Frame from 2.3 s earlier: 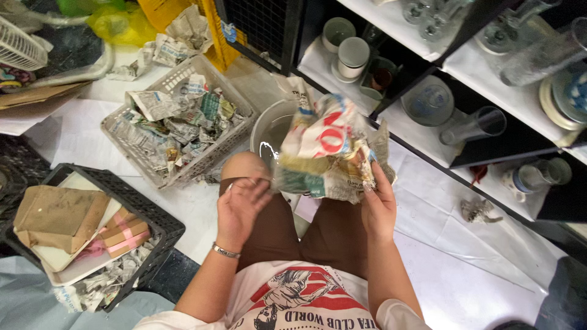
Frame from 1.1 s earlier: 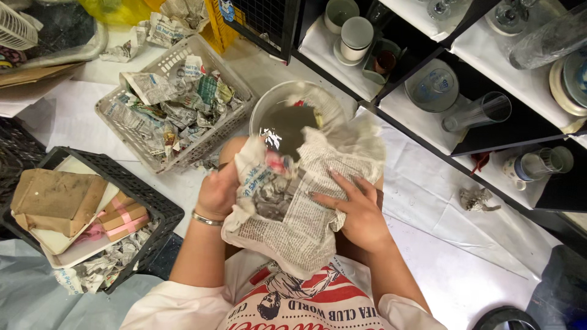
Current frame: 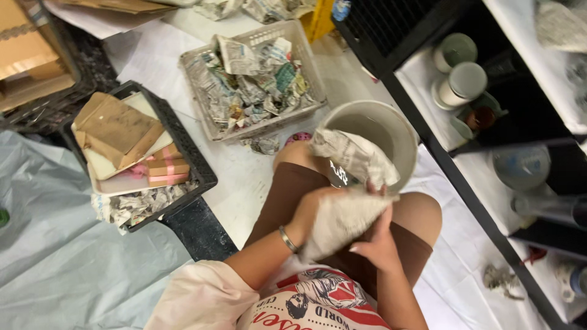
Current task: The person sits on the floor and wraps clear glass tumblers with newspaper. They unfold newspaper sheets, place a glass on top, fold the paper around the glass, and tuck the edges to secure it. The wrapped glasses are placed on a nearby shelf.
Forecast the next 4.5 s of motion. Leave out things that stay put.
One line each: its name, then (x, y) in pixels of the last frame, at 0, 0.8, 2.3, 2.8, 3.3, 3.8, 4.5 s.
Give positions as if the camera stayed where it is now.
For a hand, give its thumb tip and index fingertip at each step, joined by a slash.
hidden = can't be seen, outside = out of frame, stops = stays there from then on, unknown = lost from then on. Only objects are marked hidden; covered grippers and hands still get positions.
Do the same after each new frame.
newspaper sheet with yellow and green print: (353, 188) (391, 143) (260, 139) (259, 131) (298, 145) (347, 198) (347, 196)
left hand: (343, 191)/(354, 190) (251, 144)/(241, 135) (228, 176)/(233, 165) (227, 170)/(232, 160) (251, 163)/(260, 153) (335, 235)/(331, 174) (300, 162)/(308, 169)
right hand: (347, 246)/(387, 189) (394, 174)/(410, 158) (295, 88)/(293, 83) (284, 107)/(288, 89) (318, 141)/(349, 96) (366, 205)/(370, 191) (398, 208)/(385, 198)

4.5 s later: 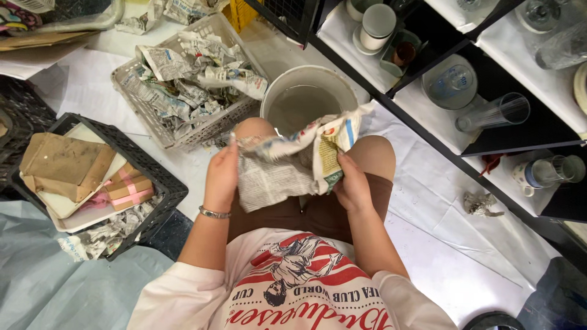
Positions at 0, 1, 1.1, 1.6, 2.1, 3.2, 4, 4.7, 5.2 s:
newspaper sheet with yellow and green print: (292, 160) (293, 184) (294, 193) (260, 155) (259, 166) (248, 162) (255, 156) (245, 144) (241, 148)
left hand: (234, 142)/(246, 148) (279, 180)/(274, 148) (280, 174)/(279, 132) (253, 141)/(242, 129) (242, 138)/(233, 129) (196, 140)/(185, 129) (291, 189)/(280, 156) (271, 189)/(278, 150) (267, 175)/(271, 162)
right hand: (341, 156)/(329, 151) (319, 173)/(309, 176) (316, 183)/(306, 185) (329, 158)/(311, 136) (282, 197)/(280, 175) (297, 185)/(298, 161) (327, 161)/(324, 155) unknown

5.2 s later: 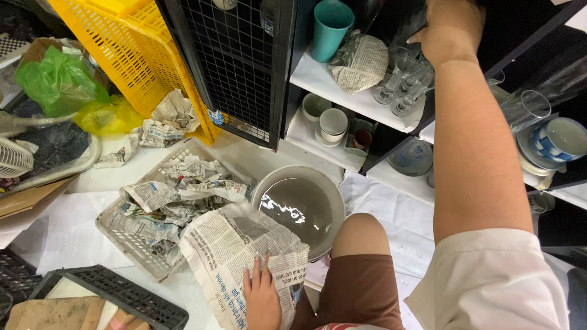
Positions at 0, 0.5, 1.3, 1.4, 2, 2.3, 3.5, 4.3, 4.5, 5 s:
newspaper sheet with yellow and green print: (243, 261) (246, 265) (247, 264) (246, 263) (247, 257) (243, 250) (243, 250) (233, 252) (236, 251) (241, 256)
clear glass tumbler: (413, 29) (412, 29) (342, 199) (297, 228) (287, 304) (284, 299) (272, 295) (262, 294) (264, 291) (263, 298)
left hand: (273, 283)/(273, 267) (273, 287)/(273, 273) (293, 288)/(303, 271) (295, 289)/(301, 272) outside/(271, 318) outside (262, 323)/(261, 292) outside/(226, 325) outside/(212, 317) (205, 311)/(216, 298)
right hand: (412, 39)/(437, 16) (438, 25)/(435, 26) (365, 234)/(392, 235) (336, 260)/(355, 260) (321, 281)/(327, 279) (318, 282)/(322, 279) (300, 314)/(283, 284) (294, 305)/(274, 270) (294, 304)/(274, 269) (296, 304)/(273, 279)

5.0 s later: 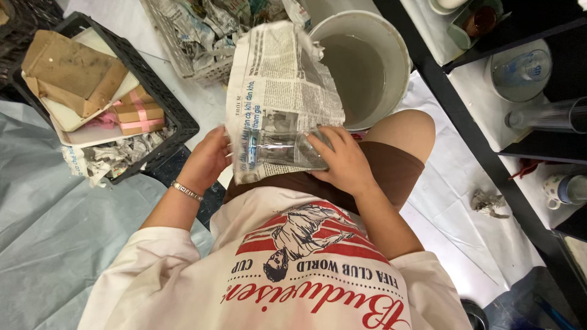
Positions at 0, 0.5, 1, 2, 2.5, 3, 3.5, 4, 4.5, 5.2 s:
newspaper sheet with yellow and green print: (283, 99) (275, 107) (273, 103) (278, 117) (279, 109) (287, 110) (282, 114) (287, 108) (291, 123) (296, 131)
clear glass tumbler: (288, 149) (278, 164) (280, 161) hidden hidden hidden hidden hidden hidden hidden
left hand: (223, 133)/(237, 129) (232, 155)/(236, 151) (215, 160)/(213, 165) (281, 178)/(282, 151) (279, 162)/(279, 143) (241, 121)/(232, 126) (234, 133)/(232, 139) (271, 177)/(275, 135) (279, 186)/(273, 153) (285, 187)/(287, 141)
right hand: (314, 173)/(308, 136) (314, 180)/(298, 151) (310, 180)/(296, 141) (313, 170)/(303, 138) (297, 185)/(288, 145) (296, 177)/(290, 136) (302, 176)/(294, 135) (306, 167)/(293, 130) (308, 167)/(308, 138) (308, 177)/(300, 136)

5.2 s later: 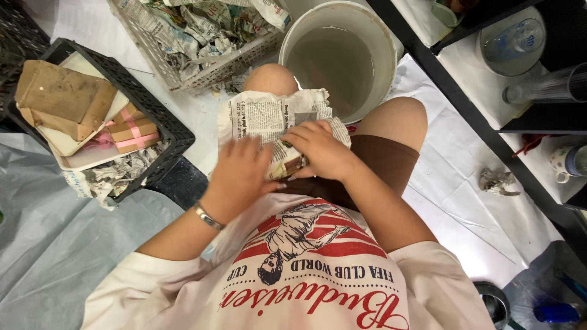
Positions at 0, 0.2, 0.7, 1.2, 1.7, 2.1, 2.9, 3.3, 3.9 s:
newspaper sheet with yellow and green print: (277, 133) (276, 131) (272, 128) (282, 150) (281, 132) (285, 127) (289, 150) (252, 102) (272, 89)
left hand: (276, 190)/(268, 145) (276, 176)/(277, 141) (273, 177)/(264, 126) (268, 180)/(265, 143) (263, 163)/(261, 122) (258, 167)/(251, 119) (248, 140)/(258, 118) (275, 156)/(265, 138) (315, 185)/(317, 143)
right hand: (298, 176)/(282, 137) (296, 170)/(282, 129) (288, 156)/(273, 113) (286, 185)/(272, 135) (281, 159)/(270, 116) (290, 144)/(276, 107) (284, 159)/(300, 144) (328, 123)/(307, 111) (328, 165)/(328, 132)

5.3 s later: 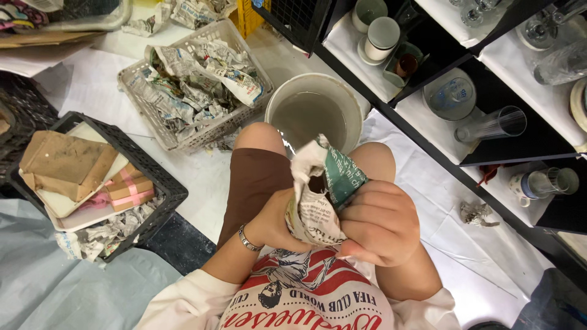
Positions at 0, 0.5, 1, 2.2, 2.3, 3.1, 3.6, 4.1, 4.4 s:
newspaper sheet with yellow and green print: (321, 194) (333, 214) (333, 204) (321, 175) (323, 176) (317, 172) (320, 171) (319, 192) (313, 188)
left hand: (317, 248)/(322, 203) (305, 265)/(332, 212) (312, 238)/(317, 186) (310, 204)/(297, 166) (311, 206)/(297, 167) (311, 197)/(290, 159) (315, 194)/(296, 159) (311, 207)/(302, 170) (314, 208)/(303, 168)
right hand: (338, 255)/(346, 226) (350, 202)/(346, 176) (378, 259)/(360, 200) (323, 192)/(344, 202) (325, 198)/(343, 204) (341, 169)/(352, 167) (325, 173)/(343, 192) (330, 227)/(323, 158) (332, 195)/(321, 155)

